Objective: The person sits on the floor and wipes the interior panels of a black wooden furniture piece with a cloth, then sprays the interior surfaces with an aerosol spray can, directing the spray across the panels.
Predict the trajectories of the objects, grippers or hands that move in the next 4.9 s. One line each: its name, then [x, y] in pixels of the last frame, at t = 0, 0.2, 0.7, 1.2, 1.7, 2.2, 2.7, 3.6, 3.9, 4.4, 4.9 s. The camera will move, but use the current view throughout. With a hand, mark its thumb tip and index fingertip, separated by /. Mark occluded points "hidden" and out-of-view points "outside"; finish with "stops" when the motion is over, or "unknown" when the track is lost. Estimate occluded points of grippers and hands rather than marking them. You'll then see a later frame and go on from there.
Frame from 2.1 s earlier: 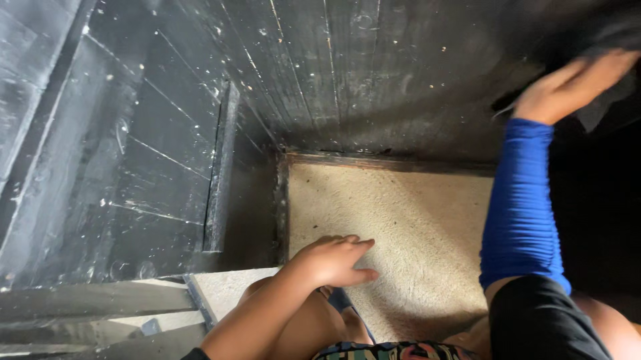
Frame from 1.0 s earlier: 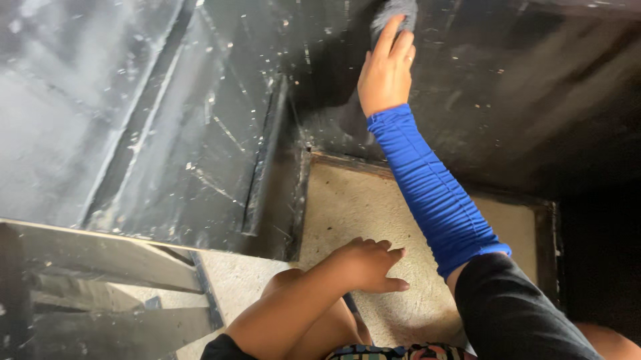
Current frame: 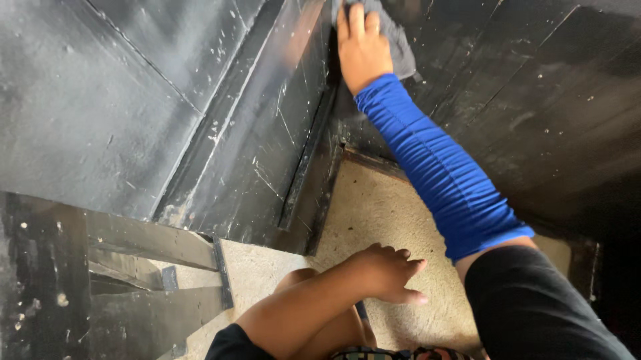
gray cloth: [386, 38] [381, 59] [424, 154] [423, 69] [409, 81] [422, 104] [428, 130] [517, 108] [472, 164] [490, 141] [617, 123]
left hand: [422, 302]/[420, 260] [421, 304]/[419, 263] [424, 309]/[421, 267] [432, 310]/[430, 269] [429, 306]/[426, 267] [432, 310]/[428, 266] [434, 310]/[430, 267] [439, 313]/[437, 270] [443, 314]/[440, 271] [461, 318]/[456, 275] [466, 324]/[463, 280]
right hand: [353, 36]/[346, 2] [351, 77]/[347, 54] [405, 161]/[396, 147] [403, 90]/[398, 73] [397, 100]/[390, 87] [415, 120]/[405, 108] [419, 135]/[410, 119] [491, 134]/[493, 121] [460, 166]/[457, 160] [479, 152]/[484, 143] [572, 146]/[583, 127]

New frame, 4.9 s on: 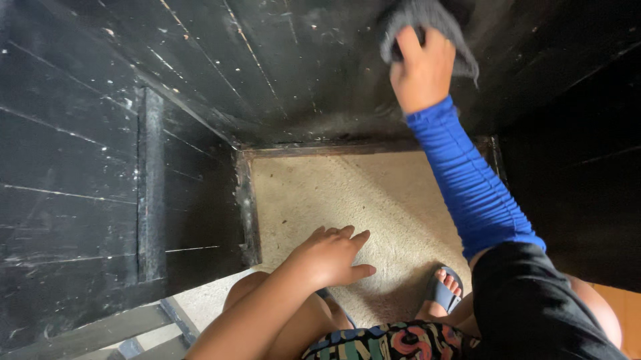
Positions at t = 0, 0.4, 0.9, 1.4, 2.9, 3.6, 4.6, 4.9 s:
gray cloth: [427, 30] [392, 122] [416, 106] [480, 52] [489, 120] [460, 138] [385, 141] [372, 87]
left hand: [371, 274]/[364, 233] [374, 276]/[364, 237] [372, 264]/[362, 226] [368, 260]/[356, 222] [362, 252]/[351, 220] [356, 259]/[342, 228] [342, 266]/[333, 231] [341, 264]/[333, 230]
right hand: [405, 66]/[401, 46] [382, 127]/[372, 118] [401, 119]/[405, 109] [459, 60]/[492, 39] [517, 100]/[534, 102] [482, 116]/[499, 120] [371, 142]/[378, 128] [361, 109]/[365, 101]

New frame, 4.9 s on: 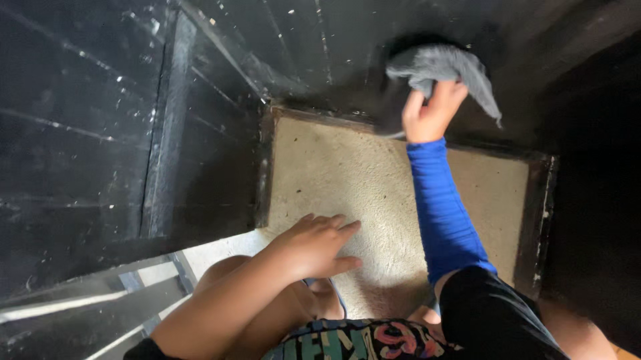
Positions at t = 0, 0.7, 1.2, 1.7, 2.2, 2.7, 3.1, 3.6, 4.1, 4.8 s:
gray cloth: [441, 70] [380, 53] [333, 101] [334, 140] [320, 161] [316, 177] [328, 142] [307, 82] [277, 56] [297, 99]
left hand: [356, 265]/[355, 224] [352, 276]/[353, 230] [343, 269]/[345, 224] [336, 272]/[341, 226] [321, 227]/[299, 181] [313, 192]/[307, 170] [317, 240]/[312, 189] [305, 255]/[304, 211] stops
right hand: [420, 93]/[428, 85] [365, 83]/[384, 74] [329, 120]/[340, 93] [339, 149]/[344, 127] [353, 184]/[349, 185] [363, 200]/[363, 146] [334, 145]/[338, 119] [310, 100]/[290, 87] [288, 77]/[282, 68] [295, 112]/[297, 107]

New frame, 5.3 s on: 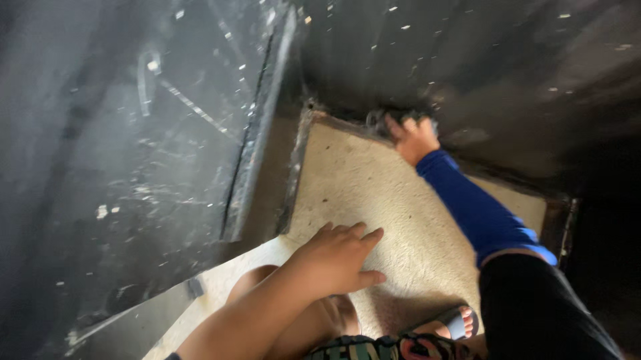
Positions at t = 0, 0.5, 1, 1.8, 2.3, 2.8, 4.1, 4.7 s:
gray cloth: [401, 124] [469, 119] [509, 138] [545, 163] [575, 189] [547, 192] [565, 201] [490, 214]
left hand: [381, 280]/[377, 229] [403, 287]/[398, 234] [414, 286]/[406, 234] [411, 270]/[399, 226] [416, 269]/[402, 225] [402, 265]/[392, 223] [506, 223]/[493, 172] [468, 194]/[448, 173]
right hand: [394, 135]/[388, 123] [459, 140]/[451, 126] [512, 155]/[506, 140] [544, 176]/[551, 157] [566, 196]/[604, 194] [569, 200]/[590, 197] [603, 205]/[589, 174] [543, 212]/[543, 213]

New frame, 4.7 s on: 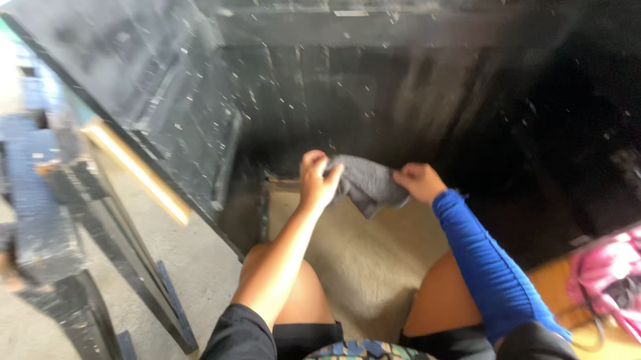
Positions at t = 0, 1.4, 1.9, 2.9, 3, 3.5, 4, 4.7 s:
gray cloth: [367, 183] [368, 193] [370, 188] [342, 187] [335, 176] [345, 186] [342, 185] [338, 192]
left hand: [340, 167]/[328, 162] [342, 177]/[331, 175] [354, 189]/[336, 177] [320, 159]/[334, 165] [318, 157]/[334, 163] [321, 158]/[339, 167] [321, 159]/[337, 166] [339, 164]/[344, 173]
right hand: [396, 175]/[403, 181] [399, 174]/[390, 169] [399, 171]/[397, 168] [378, 233]/[378, 221] [381, 233]/[383, 219] [382, 229]/[384, 215] [380, 230]/[383, 216] [372, 213]/[371, 196]

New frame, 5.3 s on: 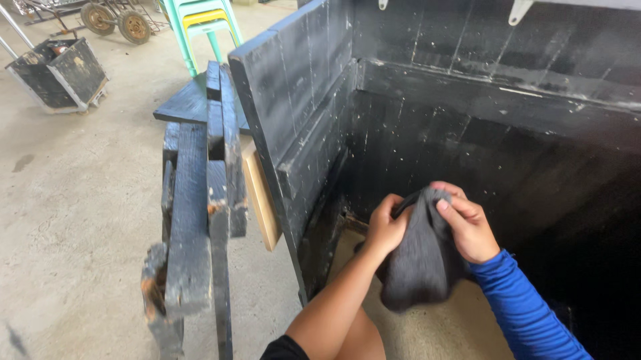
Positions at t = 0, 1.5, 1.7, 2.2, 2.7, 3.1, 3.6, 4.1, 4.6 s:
gray cloth: [423, 245] [435, 87] [431, 100] [463, 96] [480, 124] [510, 119] [570, 137] [612, 149] outside
left hand: [411, 204]/[405, 203] [433, 227]/[425, 213] [432, 228]/[424, 213] [431, 231]/[424, 217] [430, 233]/[424, 218] [438, 235]/[431, 220] [443, 240]/[436, 225] [448, 245]/[441, 230] [448, 249]/[443, 235]
right hand: [441, 205]/[431, 197] [411, 52]/[387, 37] [415, 51]/[396, 41] [448, 45]/[447, 40] [469, 71]/[441, 58] [515, 62]/[493, 41] [570, 80]/[539, 61] [614, 97]/[580, 77] outside/[632, 83]

